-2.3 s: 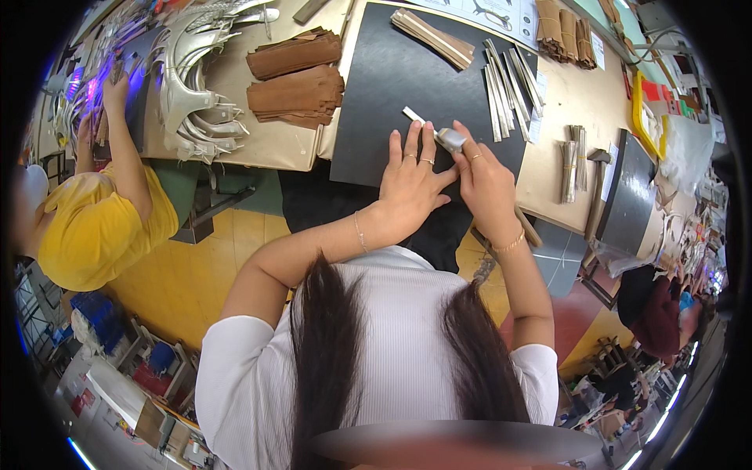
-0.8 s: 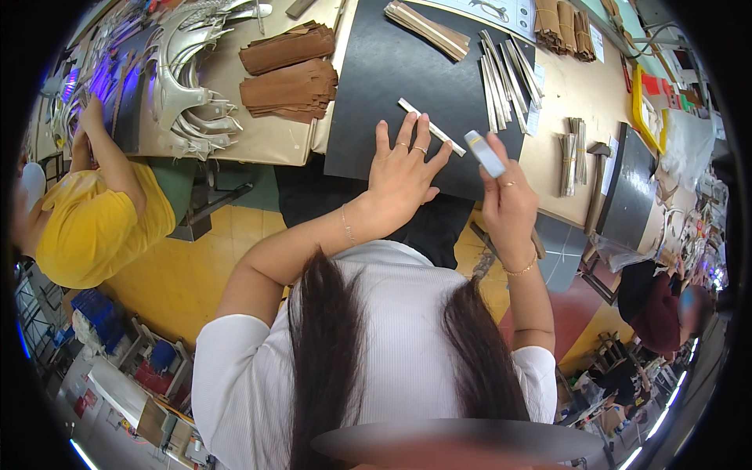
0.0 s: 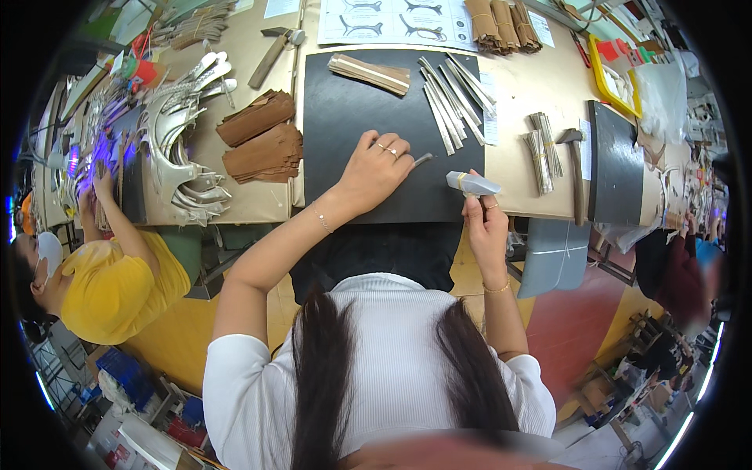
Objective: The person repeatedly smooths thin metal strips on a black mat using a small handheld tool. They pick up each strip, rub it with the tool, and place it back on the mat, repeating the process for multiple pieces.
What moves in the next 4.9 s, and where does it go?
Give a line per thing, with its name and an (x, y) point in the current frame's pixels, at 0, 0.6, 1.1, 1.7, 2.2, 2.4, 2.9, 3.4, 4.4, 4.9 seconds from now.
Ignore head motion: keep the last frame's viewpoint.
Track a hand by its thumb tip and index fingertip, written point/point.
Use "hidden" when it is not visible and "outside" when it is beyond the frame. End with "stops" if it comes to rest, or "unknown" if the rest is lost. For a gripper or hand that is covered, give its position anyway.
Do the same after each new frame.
hammer with white-wrapped head: (472, 184) (473, 171) (471, 167) (507, 168) (511, 157) (503, 98) (455, 60) (409, 143) (373, 184) (372, 184)
thin metallic strip: (412, 163) (404, 194) (425, 194) (429, 231) (435, 231) (465, 158) (469, 114) hidden hidden hidden
left hand: (407, 167)/(406, 161) (400, 184)/(393, 160) (411, 203)/(405, 192) (410, 268)/(413, 241) (374, 274)/(373, 240) outside outside outside outside outside
right hand: (461, 197)/(466, 179) (448, 188)/(459, 176) (435, 190)/(453, 168) (452, 194)/(466, 158) (464, 176)/(470, 163) (474, 116)/(491, 105) (449, 78)/(461, 58) (411, 164)/(415, 144) (383, 197)/(382, 173) (380, 195)/(380, 172)

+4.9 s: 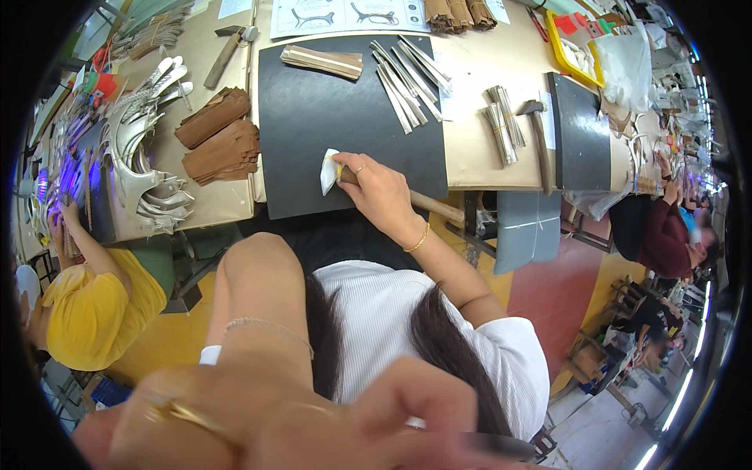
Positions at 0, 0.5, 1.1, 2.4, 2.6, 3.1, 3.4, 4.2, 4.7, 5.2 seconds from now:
hammer with white-wrapped head: (331, 172) (337, 170) (333, 157) (337, 63) (340, 61) (373, 129) (376, 132) (386, 132) (388, 122) (385, 111)
thin metallic strip: hidden hidden hidden (165, 52) (265, 91) (342, 142) (347, 137) (360, 137) (363, 133) (365, 131)
left hand: outside (336, 68)/(343, 54) (324, 64)/(324, 60) (161, 38)/(180, 23) (259, 92)/(268, 85) (338, 138)/(339, 131) (346, 133)/(350, 123) (359, 139)/(363, 127) stops
right hand: (341, 181)/(338, 158) (347, 183)/(344, 157) (344, 170)/(341, 144) (329, 86)/(335, 62) (332, 82)/(337, 60) (377, 146)/(379, 123) (383, 151)/(386, 127) (391, 148)/(392, 126) (393, 140)/(395, 118) (388, 131)/(391, 105)

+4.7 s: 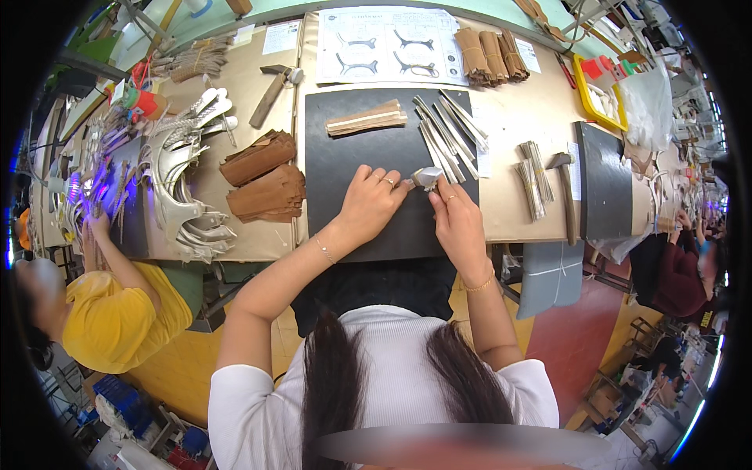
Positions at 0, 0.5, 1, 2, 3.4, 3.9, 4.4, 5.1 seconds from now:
hammer with white-wrapped head: (428, 177) (426, 168) (419, 170) (406, 186) (392, 198) (388, 201) (386, 206) (380, 213)
thin metallic strip: (403, 186) (405, 184) (403, 186) (388, 199) (381, 210) (379, 212) (377, 215) (372, 221)
left hand: (401, 192)/(405, 185) (401, 194)/(406, 185) (395, 196)/(399, 190) (383, 203)/(388, 196) (373, 215)/(376, 210) (369, 220)/(373, 214) (367, 223)/(370, 216) (363, 229)/(365, 220)
right hand: (432, 196)/(435, 174) (428, 187)/(432, 162) (422, 192)/(424, 164) (413, 202)/(411, 174) (401, 215)/(397, 184) (398, 218)/(392, 187) (395, 223)/(388, 190) (389, 230)/(382, 198)

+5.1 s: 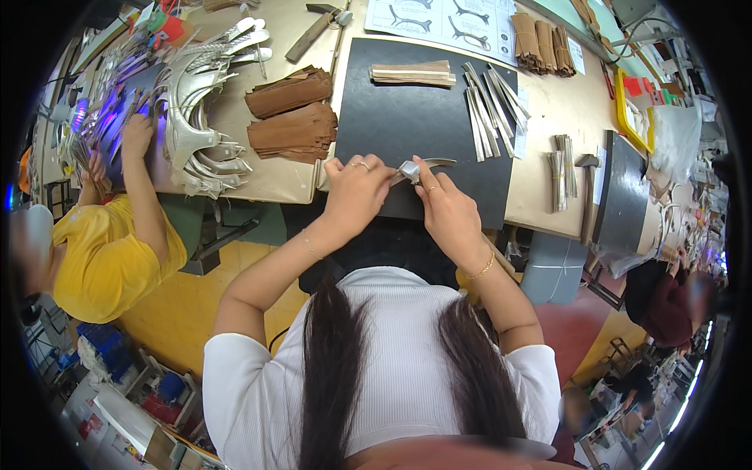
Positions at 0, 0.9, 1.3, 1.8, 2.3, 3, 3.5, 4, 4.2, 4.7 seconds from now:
hammer with white-wrapped head: (410, 170) (405, 178) (398, 175) (385, 179) (467, 168) (495, 173) (472, 174) (453, 168) (454, 170) (460, 169)
thin metallic strip: (398, 177) (418, 170) (419, 168) (416, 171) (440, 144) (450, 172) (423, 160) (428, 161) stops
left hand: (387, 184)/(391, 176) (382, 190)/(382, 184) (383, 190)/(379, 186) (381, 191)/(374, 187) (408, 170)/(414, 165) (431, 174)/(444, 161) (417, 163)/(418, 159) (425, 167)/(432, 156) (424, 163)/(429, 155) (426, 168)/(432, 165)
right hand: (417, 189)/(416, 156) (412, 197)/(409, 163) (406, 193)/(400, 158) (399, 193)/(393, 158) (467, 186)/(472, 157) (490, 191)/(494, 175) (470, 189)/(476, 164) (454, 185)/(459, 156) (455, 187)/(461, 158) (461, 186)/(466, 157)

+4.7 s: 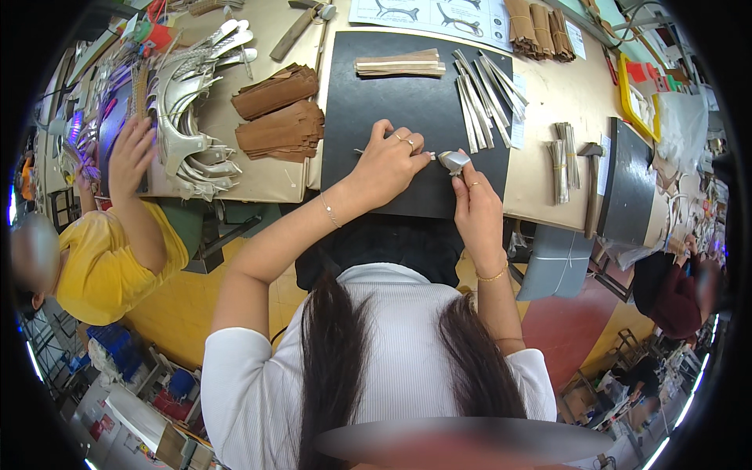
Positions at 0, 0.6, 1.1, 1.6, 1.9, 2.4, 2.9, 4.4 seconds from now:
hammer with white-wrapped head: (454, 161) (445, 151) (442, 152) (437, 152) (432, 154) (427, 155) (424, 159) (427, 153)
thin metallic strip: (425, 156) (424, 155) (424, 157) (419, 158) (417, 159) (413, 161) (408, 165) (412, 160)
left hand: (419, 161)/(425, 158) (420, 166)/(424, 160) (413, 162)/(419, 159) (407, 165)/(413, 163) (405, 167)/(412, 162) (402, 171)/(406, 167) (398, 172)/(407, 167) (402, 167)/(410, 160)
right hand: (455, 179)/(460, 149) (449, 171)/(453, 139) (447, 170)/(452, 138) (442, 171)/(445, 138) (437, 175)/(439, 141) stops

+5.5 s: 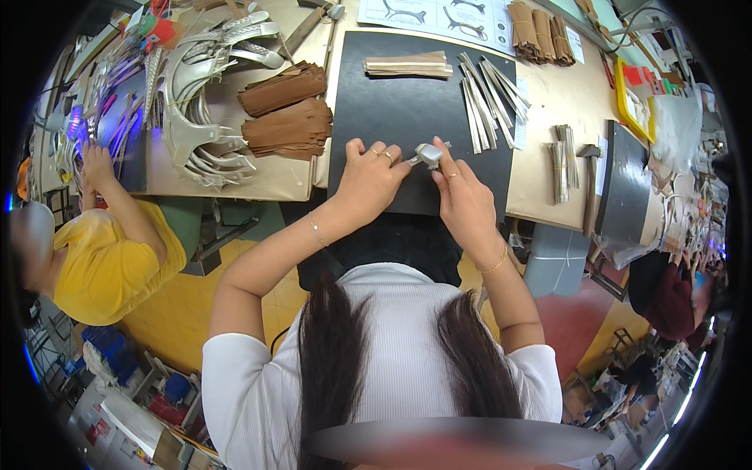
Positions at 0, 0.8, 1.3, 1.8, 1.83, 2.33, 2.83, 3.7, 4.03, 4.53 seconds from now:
hammer with white-wrapped head: (429, 154) (416, 162) (417, 154) (426, 145) (426, 144) (415, 154) (415, 151) (409, 160) stops
thin metallic strip: (411, 162) (402, 169) (407, 164) (409, 156) (410, 155) (402, 157) (403, 160) (424, 152) (424, 146) (427, 146)
left hand: (399, 173)/(405, 168) (391, 177)/(398, 168) (390, 178)/(398, 170) (397, 170)/(400, 164) (397, 171)/(401, 164) (394, 169)/(396, 160) (394, 173)/(394, 170) (392, 180)/(390, 175) (392, 177)/(391, 169) (384, 187)/(389, 173)
right hand: (434, 176)/(435, 140) (423, 181)/(421, 146) (427, 174)/(425, 134) (431, 168)/(432, 131) (430, 168)/(433, 130) (422, 174)/(421, 139) (419, 174)/(417, 134) (419, 176)/(419, 136) (413, 178)/(411, 141) (414, 181)/(412, 142)

